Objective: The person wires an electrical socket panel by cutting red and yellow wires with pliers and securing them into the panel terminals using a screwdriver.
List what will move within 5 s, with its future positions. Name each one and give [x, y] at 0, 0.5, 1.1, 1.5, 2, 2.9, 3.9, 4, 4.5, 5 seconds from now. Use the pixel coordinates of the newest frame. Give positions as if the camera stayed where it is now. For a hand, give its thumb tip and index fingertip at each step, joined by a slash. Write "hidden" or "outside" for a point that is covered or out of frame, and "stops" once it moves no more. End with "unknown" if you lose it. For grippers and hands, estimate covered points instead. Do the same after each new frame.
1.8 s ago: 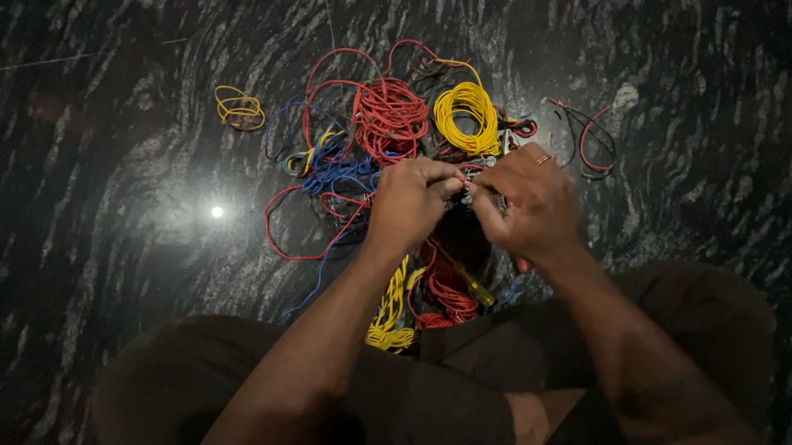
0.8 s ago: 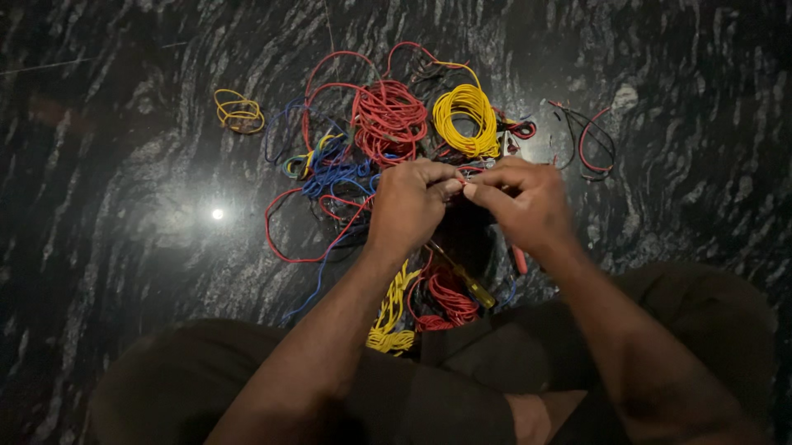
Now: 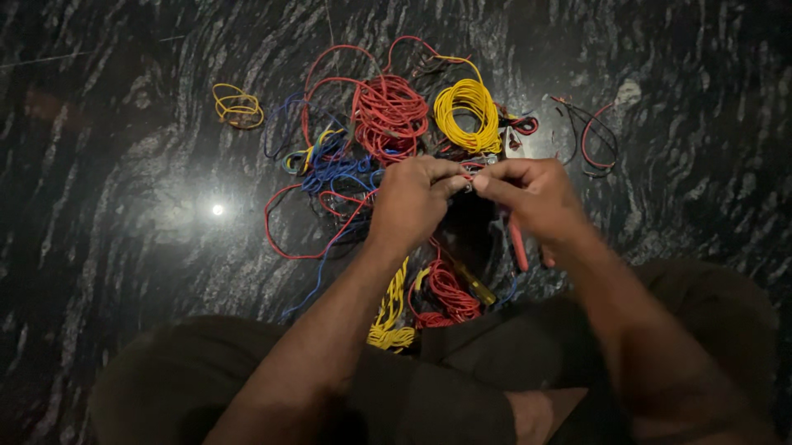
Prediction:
yellow-handled screwdriver: [468, 277] [468, 277] [465, 269] [487, 222] [522, 159] [510, 163] [508, 155] [507, 153] [504, 158] [503, 161]
right hand: [478, 183]/[476, 178] [500, 184]/[501, 175] [472, 278]/[485, 260] [496, 232]/[490, 227] [525, 160]/[528, 138] [512, 168]/[502, 125] [490, 156]/[524, 124] [489, 159]/[521, 128] [505, 147]/[518, 118] [507, 145]/[520, 122]

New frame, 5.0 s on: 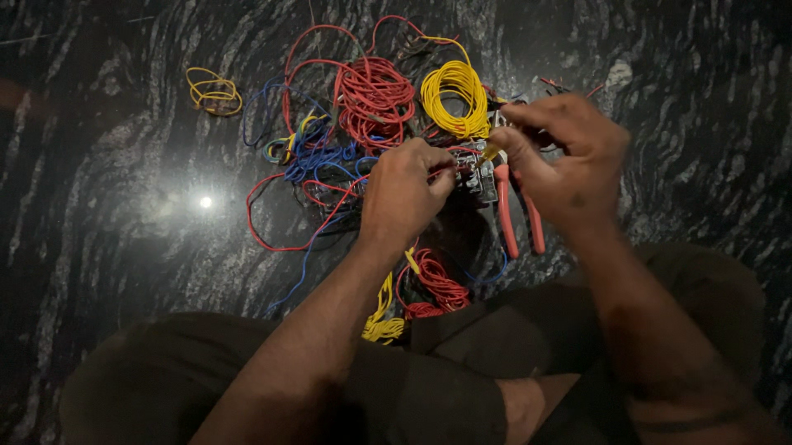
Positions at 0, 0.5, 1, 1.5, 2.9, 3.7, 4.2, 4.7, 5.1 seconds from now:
yellow-handled screwdriver: [493, 148] [490, 149] [500, 155] [505, 150] [499, 167] [522, 160] stops
short red wire with yellow end: [447, 169] [446, 170] [447, 169] [448, 169] [462, 205] [529, 186] [488, 185] [489, 185] [477, 182]
left hand: [449, 173]/[449, 158] [448, 173]/[448, 159] [450, 173]/[450, 159] [450, 174]/[448, 161] [439, 148]/[443, 145] [442, 176]/[440, 175] [445, 189]/[439, 172] [444, 192]/[440, 170] [445, 189]/[441, 164]
right hand: [495, 133]/[508, 109] [495, 134]/[506, 114] [495, 127]/[500, 110] [496, 151]/[506, 112] [480, 171]/[479, 163] [491, 155]/[499, 153] [490, 155]/[498, 155] [485, 163]/[488, 162] [479, 162]/[488, 160]

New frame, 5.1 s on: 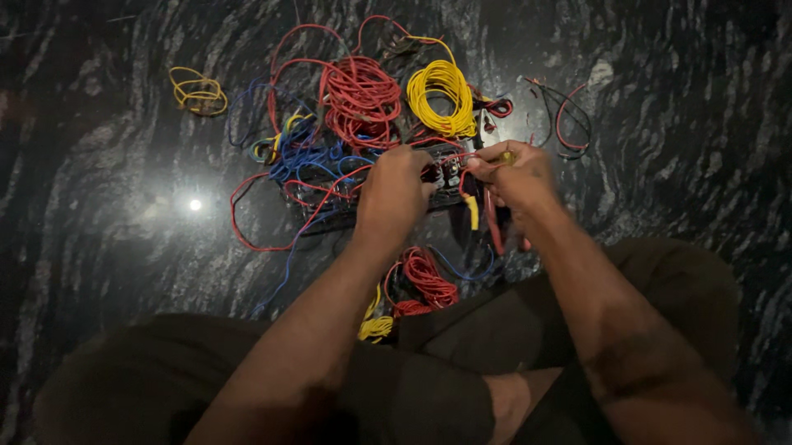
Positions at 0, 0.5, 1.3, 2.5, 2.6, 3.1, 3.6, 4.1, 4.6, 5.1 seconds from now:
yellow-handled screwdriver: [506, 158] [499, 161] [531, 154] [472, 148] [471, 150] [468, 138] stops
short red wire with yellow end: [464, 179] [457, 186] [461, 229] stops
left hand: [434, 188]/[430, 163] [442, 180]/[421, 176] [440, 175]/[418, 166] [440, 181]/[418, 161] [443, 180]/[420, 162] [442, 181]/[421, 161] [440, 176]/[422, 158] [439, 176]/[423, 159] [447, 186]/[428, 160] [453, 191]/[431, 160]
right hand: [468, 161]/[476, 159] [462, 166]/[469, 160] [518, 146]/[523, 107] [477, 132]/[473, 112] [481, 145]/[469, 125] [449, 141]/[463, 95] [457, 137]/[470, 93] [441, 146]/[460, 93] [446, 143]/[460, 98] [439, 149]/[456, 116]

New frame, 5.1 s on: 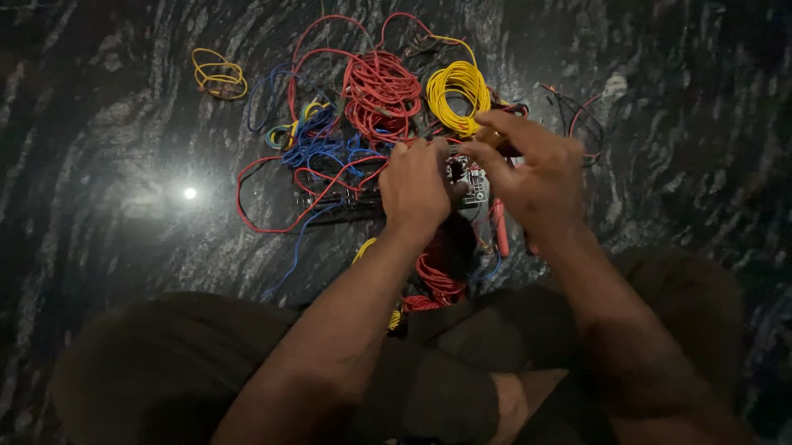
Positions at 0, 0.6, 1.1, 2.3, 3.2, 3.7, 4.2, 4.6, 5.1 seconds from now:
left hand: [463, 192]/[443, 160] [464, 192]/[442, 160] [463, 190]/[446, 158] [469, 186]/[448, 155] [468, 189]/[451, 164] [467, 189]/[452, 161] [460, 179]/[450, 161] [461, 181]/[451, 168] [458, 186]/[449, 178]
right hand: [461, 147]/[479, 116] [471, 157]/[504, 143] [479, 168]/[477, 136] [476, 176]/[475, 145] [497, 177]/[497, 152] [501, 177]/[503, 154] [486, 172]/[508, 159] [500, 178]/[505, 176] [491, 187]/[500, 176]

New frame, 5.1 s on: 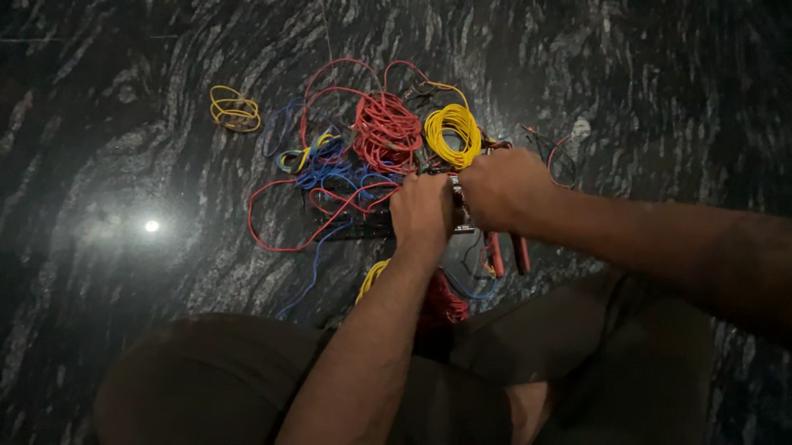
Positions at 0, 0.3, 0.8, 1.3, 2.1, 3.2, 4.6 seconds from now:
yellow-handled screwdriver: hidden hidden hidden hidden hidden [498, 168] [596, 133]
black socket panel with attached wiring: [394, 206] [397, 210] [398, 205] [397, 221] [396, 221] [400, 206] [483, 104]
left hand: [450, 209]/[442, 202] [444, 197]/[442, 200] [456, 217]/[442, 203] [459, 215]/[444, 201] [458, 216]/[445, 202] [378, 164]/[351, 159] [424, 147]/[418, 134]
right hand: [483, 208]/[489, 199] [486, 203]/[485, 197] [481, 206]/[491, 198] [499, 203]/[501, 200] [479, 207]/[475, 214] [477, 185]/[496, 185] [595, 123]/[588, 108]

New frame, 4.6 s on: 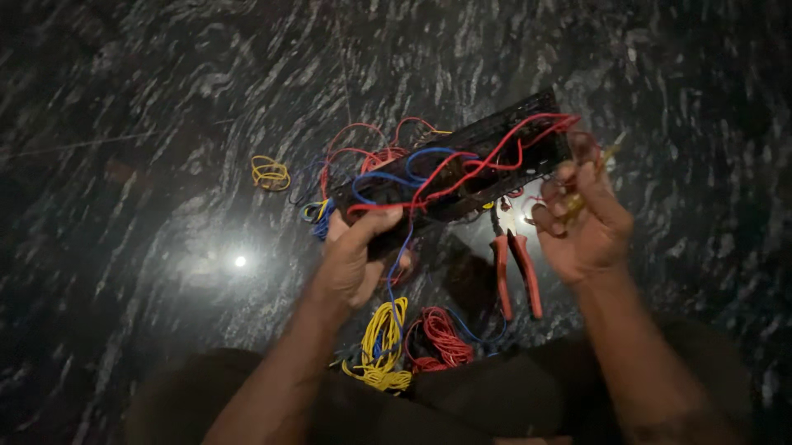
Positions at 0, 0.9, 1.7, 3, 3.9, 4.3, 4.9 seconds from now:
yellow-handled screwdriver: [590, 180] [471, 229] [708, 183] [641, 197] [612, 177] [501, 241] [584, 191]
black socket panel with attached wiring: [450, 169] [446, 183] [427, 178] [384, 149] [391, 150] [398, 155] [396, 141]
left hand: [392, 215]/[391, 203] [411, 215]/[403, 172] [369, 207]/[364, 184] [342, 186]/[329, 172] [334, 197]/[335, 181] [339, 198]/[338, 180] [336, 192]/[321, 178]
right hand: [587, 170]/[577, 155] [439, 226]/[445, 212] [718, 155]/[676, 160] [616, 196]/[574, 197] [631, 163]/[583, 177] [477, 242]/[466, 200] [531, 185]/[533, 182]

